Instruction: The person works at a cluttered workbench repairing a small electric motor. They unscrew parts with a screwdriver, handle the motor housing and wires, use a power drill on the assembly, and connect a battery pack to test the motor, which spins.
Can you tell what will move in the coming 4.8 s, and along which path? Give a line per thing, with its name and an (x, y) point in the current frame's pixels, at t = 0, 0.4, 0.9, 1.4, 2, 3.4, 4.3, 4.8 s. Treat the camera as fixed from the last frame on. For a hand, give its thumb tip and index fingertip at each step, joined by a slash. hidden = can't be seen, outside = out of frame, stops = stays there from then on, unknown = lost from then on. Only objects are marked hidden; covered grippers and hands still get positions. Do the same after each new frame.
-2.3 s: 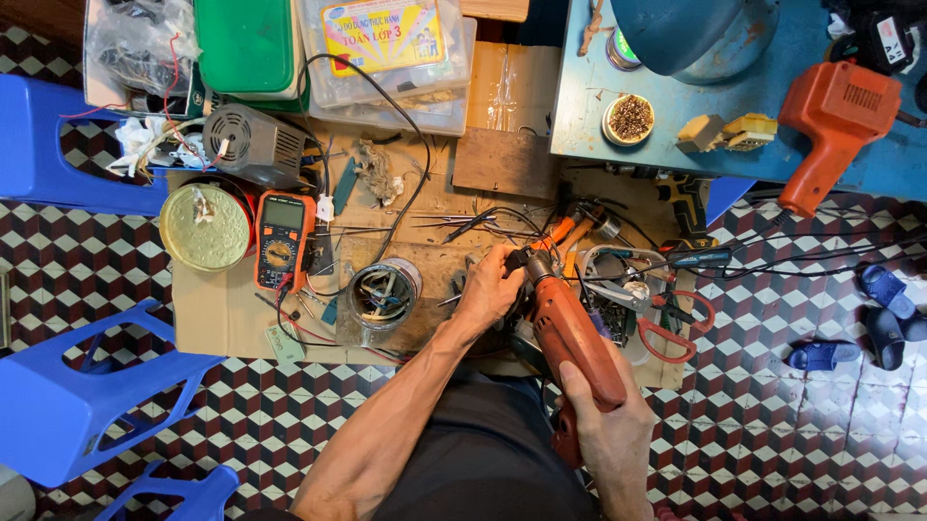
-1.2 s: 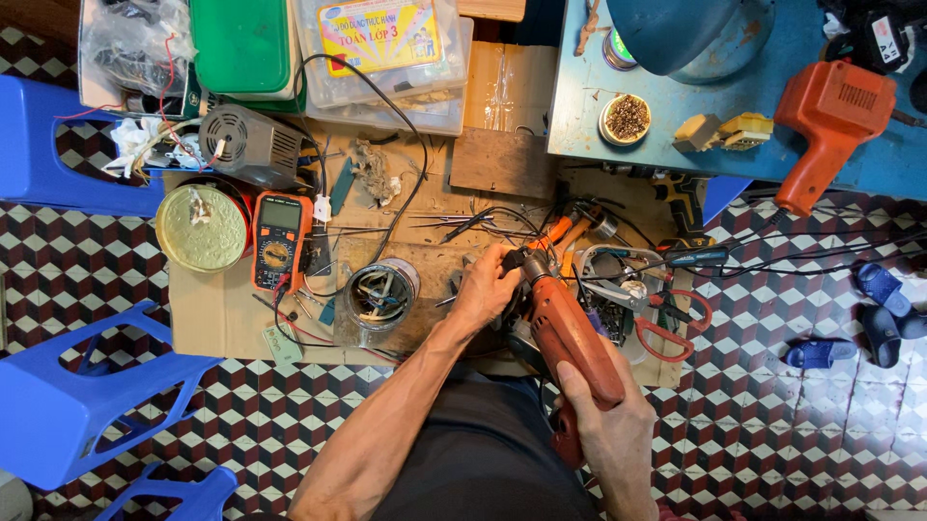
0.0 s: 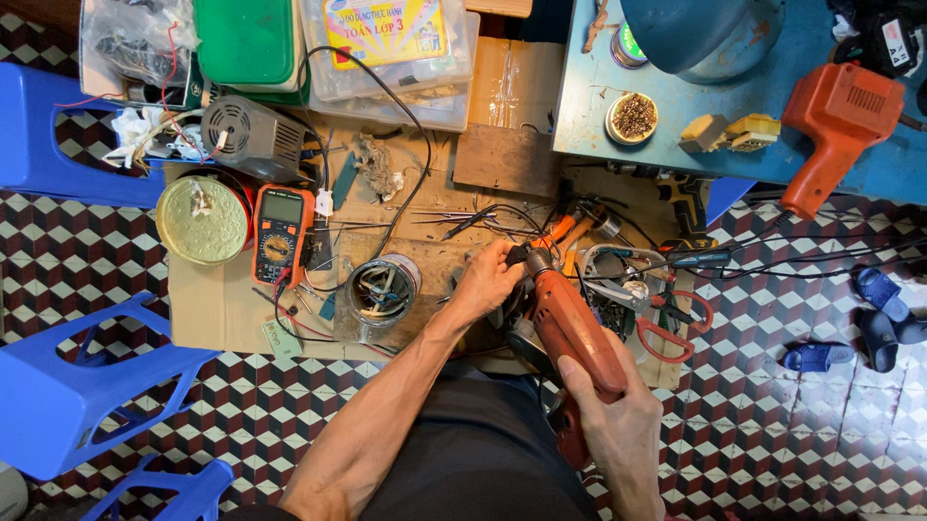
red electric power drill: (577, 337) (619, 348) (617, 338) (602, 333) (594, 329) (622, 354) (876, 466) outside
small electric motor assembly with wires and bracket: (524, 304) (529, 301) (527, 301) (524, 300) (525, 305) (529, 301) (506, 295) (481, 261)
left hand: (523, 265)/(520, 257) (525, 254)/(522, 254) (518, 251)/(519, 252) (521, 257)/(516, 246) (524, 265)/(518, 249) (524, 255)/(518, 245) (499, 249)/(499, 239) (486, 214)/(482, 207)
right hand: (568, 362)/(600, 330) (617, 372)/(645, 345) (620, 361)/(639, 335) (608, 357)/(630, 334) (597, 347)/(619, 328) (635, 377)/(650, 353) outside/(895, 468) outside

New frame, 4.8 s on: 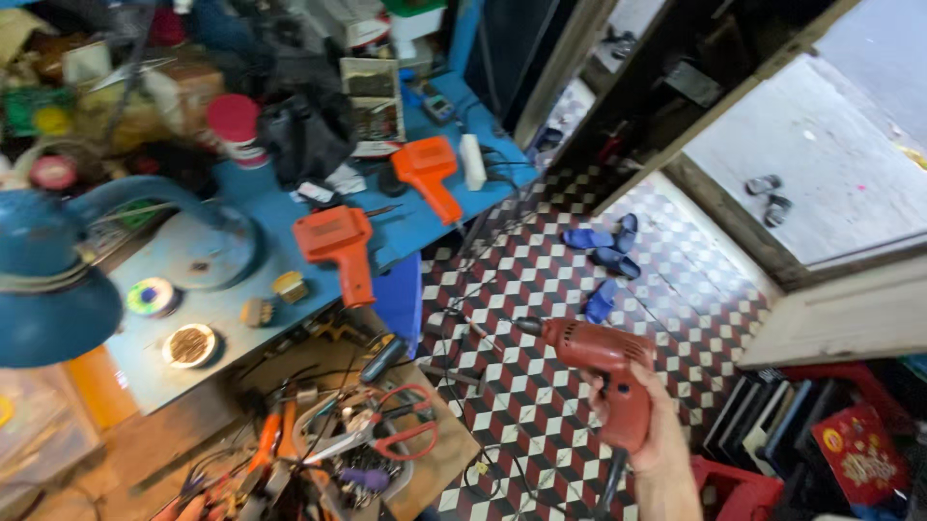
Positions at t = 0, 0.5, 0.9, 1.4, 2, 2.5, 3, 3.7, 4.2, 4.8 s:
red electric power drill: (608, 365) (548, 357) (515, 367) (475, 387) hidden hidden hidden hidden hidden hidden
small electric motor assembly with wires and bracket: (239, 499) outside outside (258, 505) (255, 501) (249, 504) (267, 500) (234, 510) (226, 520) (223, 520)
left hand: (206, 459)/(206, 454) (175, 512)/(178, 509) (183, 507)/(185, 502) (185, 486)/(182, 470) (196, 452)/(192, 443) (210, 464)/(224, 446) (232, 460)/(227, 453) (231, 480)/(226, 458) (210, 486)/(207, 453) (221, 475)/(193, 441)
right hand: (621, 372)/(604, 364) (614, 333)/(608, 337) (608, 364)/(608, 368) (570, 362)/(566, 371) (447, 475)/(459, 450) (292, 501)/(302, 478) (316, 479)/(325, 460) (229, 493)/(233, 482) (236, 471)/(238, 457) (236, 484)/(242, 467)

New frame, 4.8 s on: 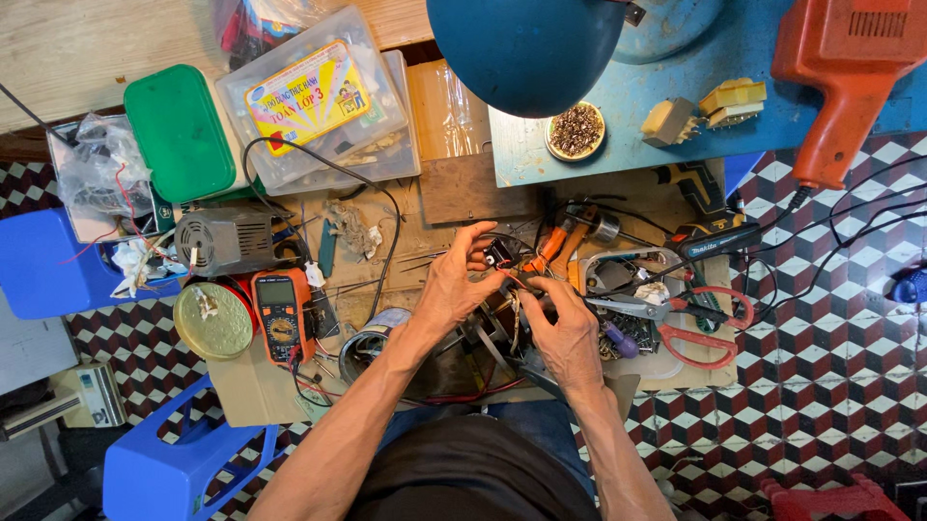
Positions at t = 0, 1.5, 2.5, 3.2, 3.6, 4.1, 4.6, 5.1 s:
small electric motor assembly with wires and bracket: (500, 318) (506, 314) (530, 312) (530, 321) (529, 318) (523, 346) (531, 400) (420, 370)
left hand: (505, 273)/(490, 223) (507, 275)/(489, 221) (529, 294)/(531, 263) (529, 293)/(527, 265) (532, 294)/(533, 266) (503, 381)/(509, 320) (506, 475)/(518, 425) (389, 485)/(379, 437)
right hand: (525, 298)/(532, 283) (534, 298)/(538, 280) (600, 340)/(605, 333) (524, 373)/(550, 344) (523, 375)/(540, 360) (499, 385)/(514, 374) (497, 421)/(505, 403) (406, 384)/(404, 366)

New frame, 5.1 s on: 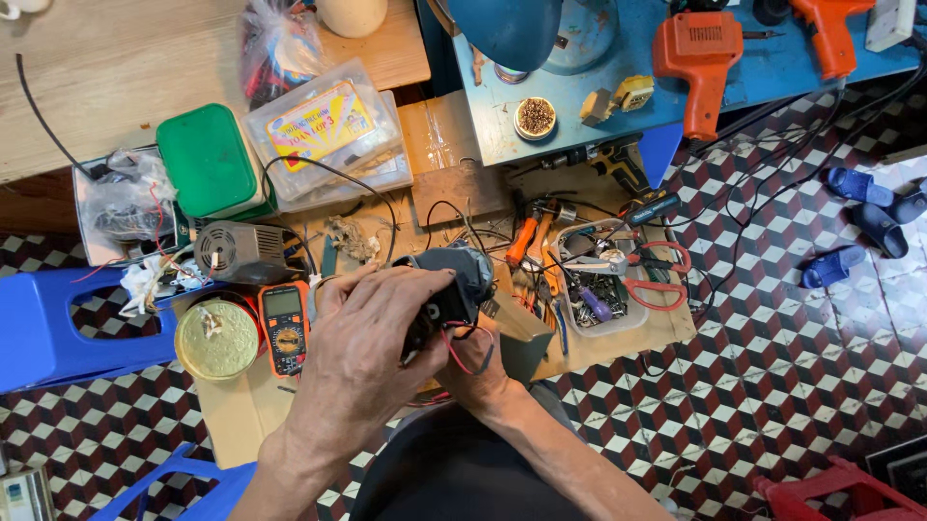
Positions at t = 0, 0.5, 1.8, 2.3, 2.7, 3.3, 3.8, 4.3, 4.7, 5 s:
small electric motor assembly with wires and bracket: (446, 289) (455, 278) (455, 277) (440, 284) (436, 288) (434, 299) (432, 284) (441, 264) (443, 258) (461, 245)
left hand: (444, 341)/(442, 276) (458, 319)/(450, 260) (477, 321)/(448, 266) (466, 329)/(424, 283) (465, 330)/(418, 281) (468, 347)/(427, 295) (465, 321)/(420, 273) (465, 302)/(431, 246) (462, 291)/(435, 240) (482, 276)/(456, 229)
right hand: (423, 340)/(423, 320) (431, 329)/(427, 300) (500, 291)/(490, 287) (481, 295)/(471, 272) (476, 296)/(463, 275) (478, 305)/(472, 284) (484, 289)/(483, 274) (634, 144)/(622, 154) (622, 204)/(613, 222) (567, 280)/(568, 283)

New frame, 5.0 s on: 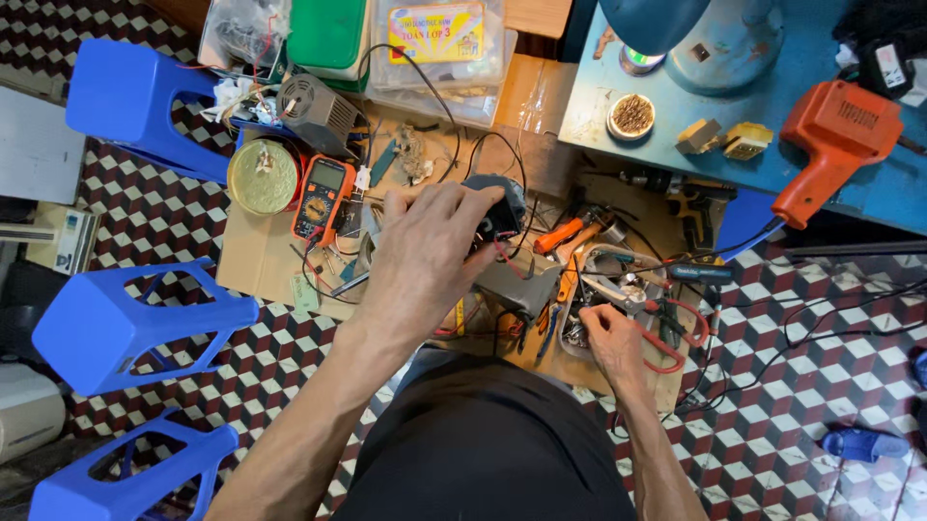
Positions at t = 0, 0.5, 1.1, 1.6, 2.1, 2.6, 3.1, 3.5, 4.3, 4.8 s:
small electric motor assembly with wires and bracket: (490, 214) (492, 209) (484, 206) (460, 230) (486, 249) (481, 251) (486, 250) (495, 243) (477, 241) (471, 245)
black flashlight with yellow rim and white label: (884, 67) (884, 67) (891, 55) (882, 135) (667, 322) (611, 335) (603, 326) (613, 314) (602, 304) (601, 302)
left hand: (494, 253)/(492, 196) (498, 247)/(492, 183) (494, 253)/(487, 188) (468, 279)/(462, 217) (499, 301)/(495, 236) (487, 298)/(482, 232) (494, 300)/(493, 232) (498, 293)/(501, 224) (471, 288)/(475, 227) (466, 294)/(472, 229)
right hand: (586, 310)/(586, 315) (753, 224)/(768, 213) (844, 57)/(917, 47) (882, 133)/(872, 140) (615, 341)/(702, 254) (566, 343)/(643, 277) (566, 335)/(631, 268) (576, 328)/(642, 261) (561, 321)/(636, 251) (560, 322)/(637, 251)

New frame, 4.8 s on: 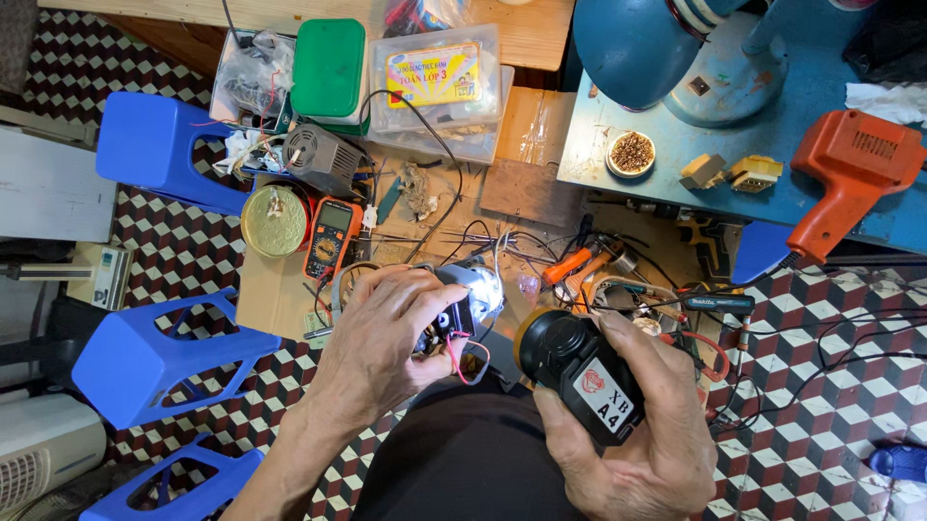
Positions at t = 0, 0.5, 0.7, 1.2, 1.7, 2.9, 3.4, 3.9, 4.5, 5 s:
small electric motor assembly with wires and bracket: (461, 300) (466, 300) (466, 300) (468, 301) (472, 296) (468, 282) (463, 277) (457, 274) (462, 266) (465, 263)
black flashlight with yellow rim and white label: (582, 376) (580, 379) (578, 382) (591, 374) (771, 282) (788, 105) stops
left hand: (458, 348)/(460, 285) (464, 352)/(465, 285) (463, 353)/(466, 286) (467, 348)/(468, 284) (468, 343)/(469, 280) (472, 339)/(463, 269) (464, 341)/(460, 270) (467, 328)/(456, 259) (476, 310)/(465, 246) (477, 309)/(465, 242)
right hand: (546, 390)/(619, 322) (542, 395)/(613, 325) (540, 392)/(607, 324) (558, 386)/(629, 318) (743, 298)/(823, 254) (704, 153)/(724, 141) (524, 222)/(522, 208) (542, 235)/(546, 224) (507, 268)/(502, 248) (503, 277)/(496, 252)

